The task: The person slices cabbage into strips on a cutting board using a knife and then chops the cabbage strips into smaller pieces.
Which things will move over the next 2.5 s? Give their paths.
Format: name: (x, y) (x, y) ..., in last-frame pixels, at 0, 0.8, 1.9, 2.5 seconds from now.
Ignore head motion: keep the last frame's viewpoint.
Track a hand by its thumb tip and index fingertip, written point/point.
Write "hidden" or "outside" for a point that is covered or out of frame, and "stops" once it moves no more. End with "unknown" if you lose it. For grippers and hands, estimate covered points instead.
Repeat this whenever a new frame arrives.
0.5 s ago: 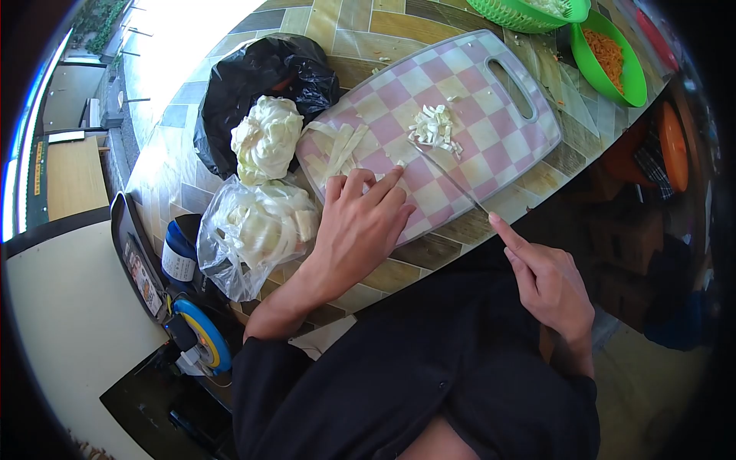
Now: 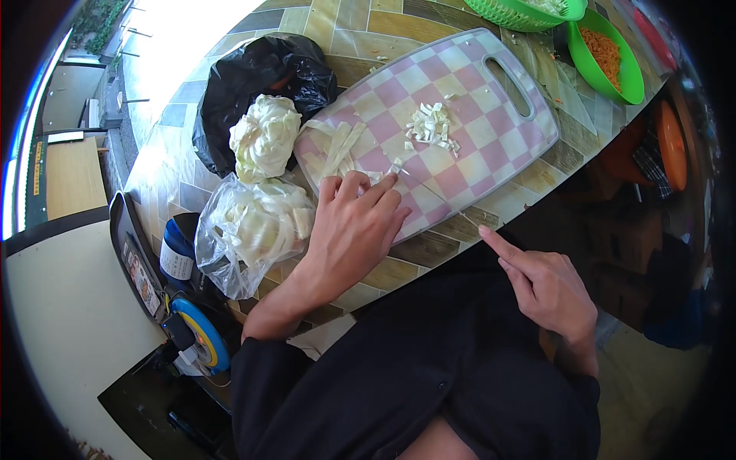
kitchen knife: (453, 208) (447, 216) (460, 205) (464, 188)
small bunch of cabbage strips: (375, 178) (370, 178) (358, 181) (358, 181)
left hand: (403, 214)/(391, 204) (400, 226)/(389, 215) (349, 162)/(340, 147) (345, 156)/(338, 135)
right hand: (506, 265)/(482, 225) (501, 271)/(478, 231) (509, 264)/(489, 223) (515, 249)/(496, 205)

